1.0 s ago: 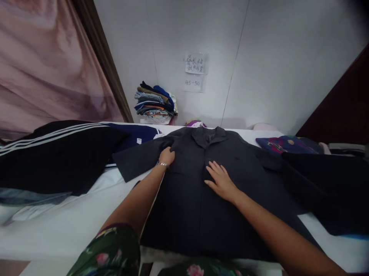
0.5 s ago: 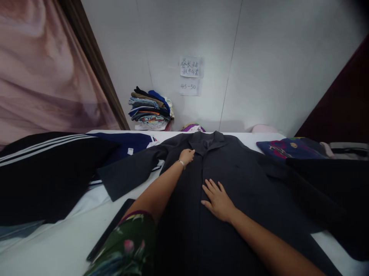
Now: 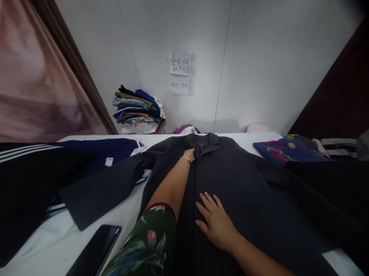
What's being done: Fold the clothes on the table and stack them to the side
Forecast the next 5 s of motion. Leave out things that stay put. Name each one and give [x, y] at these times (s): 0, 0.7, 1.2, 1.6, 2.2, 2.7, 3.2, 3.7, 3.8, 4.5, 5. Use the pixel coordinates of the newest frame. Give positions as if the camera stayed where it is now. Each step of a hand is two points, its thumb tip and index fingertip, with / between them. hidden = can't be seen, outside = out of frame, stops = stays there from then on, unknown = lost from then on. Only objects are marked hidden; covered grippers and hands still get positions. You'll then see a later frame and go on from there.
right hand: [197, 222]/[195, 203] [198, 222]/[195, 203] [198, 222]/[195, 204] [198, 222]/[195, 204] [197, 222]/[195, 203] [198, 221]/[196, 203] [261, 211]/[259, 194] [315, 259]/[301, 237] outside/[316, 258] outside outside

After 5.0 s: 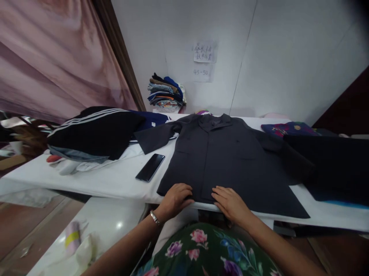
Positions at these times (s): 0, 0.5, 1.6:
left hand: [191, 199]/[192, 195] [152, 192]/[165, 180] [162, 131]/[158, 128]
right hand: [216, 203]/[210, 196] [222, 202]/[210, 196] [204, 194]/[198, 177]

